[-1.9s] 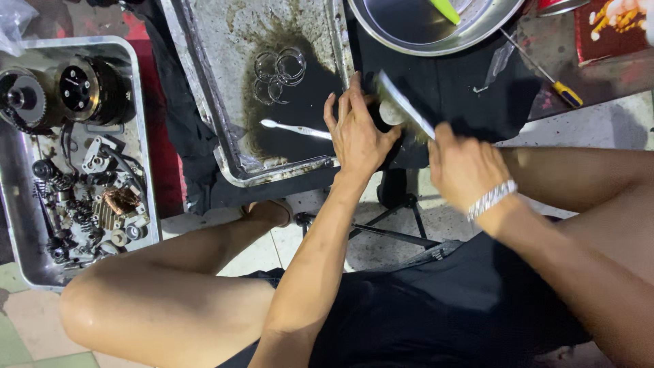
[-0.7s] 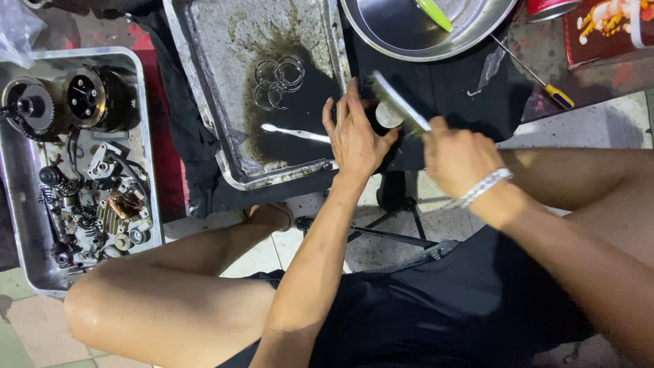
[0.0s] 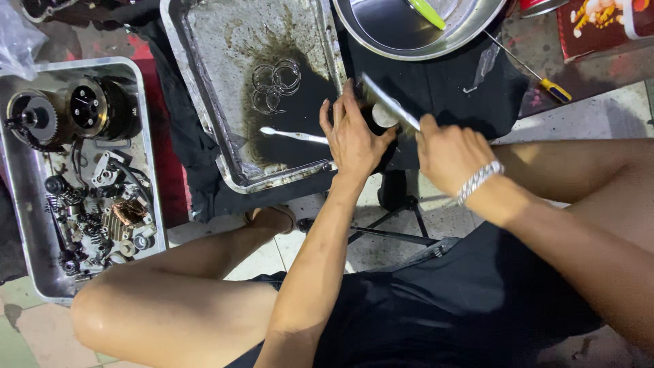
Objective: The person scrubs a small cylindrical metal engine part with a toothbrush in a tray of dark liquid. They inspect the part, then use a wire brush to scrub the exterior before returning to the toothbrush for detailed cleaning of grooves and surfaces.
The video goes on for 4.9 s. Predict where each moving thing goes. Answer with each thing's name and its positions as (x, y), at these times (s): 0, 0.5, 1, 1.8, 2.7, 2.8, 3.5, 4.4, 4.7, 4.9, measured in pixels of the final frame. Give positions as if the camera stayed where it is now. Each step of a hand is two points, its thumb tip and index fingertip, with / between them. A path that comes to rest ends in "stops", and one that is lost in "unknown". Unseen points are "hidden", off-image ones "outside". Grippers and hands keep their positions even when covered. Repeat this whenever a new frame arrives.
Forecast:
small metal piston: (384, 114) (382, 116) (380, 124) (250, 151) (293, 147) (294, 145) (287, 135) (288, 130) stops
red-handled wire brush: (413, 123) (449, 133) (429, 100) (419, 112) stops
white toothbrush: (302, 137) (302, 137) (302, 137) (304, 155) (349, 159) (345, 158) (309, 167) (298, 146) (306, 150) (307, 147)
left hand: (393, 131)/(348, 79) (389, 134)/(348, 84) (391, 140)/(370, 107) (269, 164)/(235, 137) (301, 165)/(277, 135) (303, 163)/(276, 136) (300, 154)/(272, 130) (298, 150)/(272, 130) stops
right hand: (424, 140)/(434, 137) (457, 148)/(469, 144) (428, 167)/(452, 114) (317, 165)/(317, 144) (357, 177)/(355, 150) (354, 177)/(352, 149) (327, 181)/(315, 158) (329, 168)/(305, 144) (337, 172)/(315, 150) (338, 169)/(316, 143)

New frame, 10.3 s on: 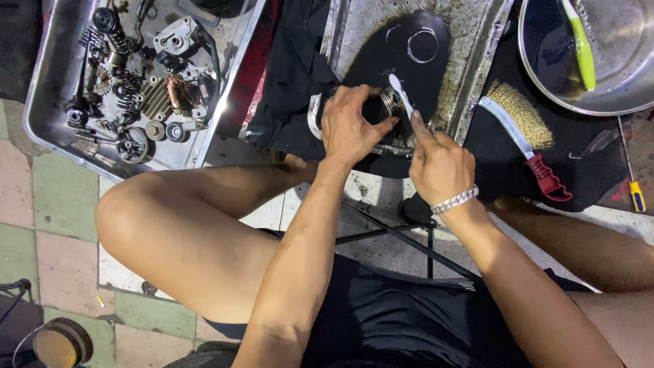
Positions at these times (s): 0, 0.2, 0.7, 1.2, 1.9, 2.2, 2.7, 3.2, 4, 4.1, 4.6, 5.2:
small metal piston: (392, 100) (393, 101) (392, 101) (392, 100) (391, 99) (396, 99) (394, 100) (391, 97) (389, 115) (391, 113) (393, 109) (390, 102)
white toothbrush: (411, 112) (417, 138) (421, 128) (422, 150) (408, 138) (409, 140) (417, 148) (434, 143) (443, 145) (434, 147) (416, 142) (413, 122)
left hand: (393, 123)/(376, 96) (393, 124)/(376, 96) (392, 124)/(377, 97) (394, 121)/(376, 96) (392, 123)/(374, 97) (392, 123)/(376, 95) (392, 122)/(375, 94) (393, 120)/(371, 90) (392, 137)/(372, 102) (393, 134)/(380, 98) (398, 127)/(381, 97) (395, 123)/(380, 98)
right hand: (422, 149)/(415, 117) (427, 165)/(420, 134) (434, 163)/(427, 131) (431, 179)/(424, 151) (414, 165)/(410, 139) (420, 168)/(414, 143) (422, 172)/(416, 147) (437, 168)/(437, 144) (441, 164)/(445, 140) (436, 169)/(437, 145) (421, 167)/(417, 142) (422, 152)/(417, 126)

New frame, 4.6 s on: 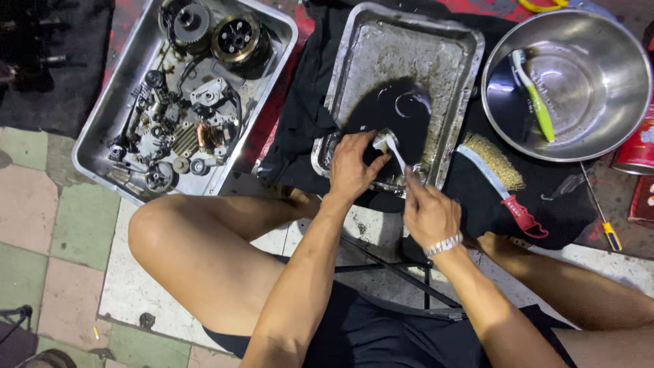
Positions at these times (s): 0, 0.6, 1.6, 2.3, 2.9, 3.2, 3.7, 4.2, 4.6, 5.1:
small metal piston: (384, 141) (382, 135) (384, 138) (378, 151) (373, 159) (381, 154) stops
white toothbrush: (405, 170) (401, 152) (408, 171) (400, 175) (395, 177) (404, 181) (399, 172) (398, 169) (399, 177) (399, 179)
left hand: (388, 156)/(374, 131) (385, 153)/(373, 131) (387, 155)/(376, 131) (374, 159)/(365, 139) (375, 175)/(374, 151) (382, 170)/(378, 142) (379, 170)/(375, 141) (378, 167)/(374, 140) stops
right hand: (410, 191)/(405, 169) (410, 178)/(405, 156) (413, 190)/(409, 168) unknown

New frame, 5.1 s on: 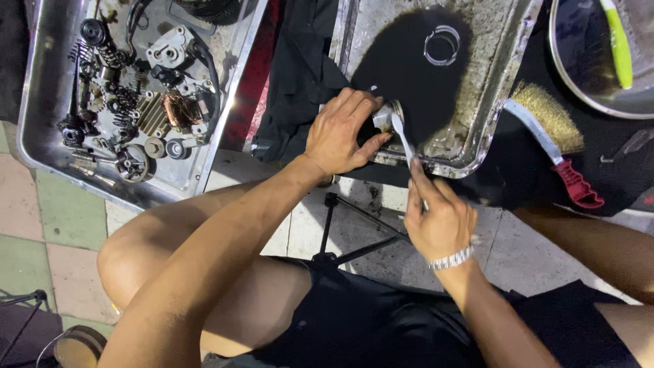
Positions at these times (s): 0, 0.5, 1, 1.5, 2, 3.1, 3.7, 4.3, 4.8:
white toothbrush: (410, 156) (405, 134) (408, 137) (419, 160) (432, 172) (420, 161) (411, 133) (415, 163) (407, 140)
right hand: (412, 181)/(413, 155) (409, 164)/(409, 138) (415, 168)/(416, 142) (422, 183)/(420, 154) (437, 196)/(438, 171) (421, 180)/(425, 154) (414, 169)/(414, 142) (416, 183)/(416, 157) (411, 166)/(411, 141)

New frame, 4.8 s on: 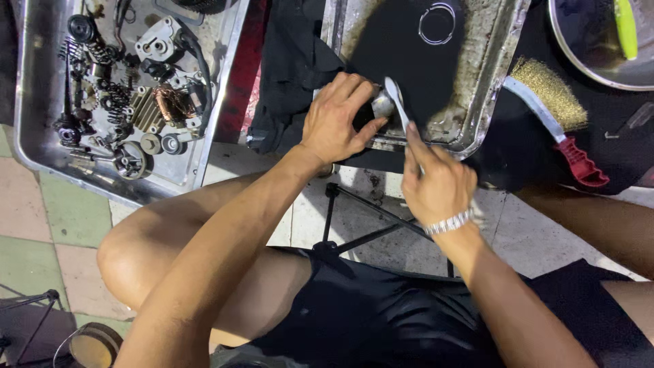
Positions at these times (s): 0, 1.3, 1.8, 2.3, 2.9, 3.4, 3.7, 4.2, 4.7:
small metal piston: (383, 103) (390, 105) (391, 105) (392, 106) (392, 105) (391, 101) (384, 97) (389, 93) (386, 90)
white toothbrush: (407, 125) (424, 70) (417, 69) (423, 70) (425, 65) (438, 72) (442, 120) (422, 138) (415, 121)
left hand: (384, 121)/(374, 91) (387, 128)/(377, 97) (385, 128)/(380, 98) (387, 128)/(383, 98) (385, 129)/(383, 100) (383, 124)/(377, 86) (382, 119)/(371, 82) (382, 120)/(375, 76) (380, 117)/(370, 74)
right hand: (411, 152)/(412, 126) (410, 104)/(417, 99) (404, 110)/(412, 104) (405, 109)/(410, 107) (405, 103)/(413, 109) (422, 101)/(430, 120) (443, 151)/(449, 128) (426, 163)/(433, 135) (420, 147)/(420, 116)

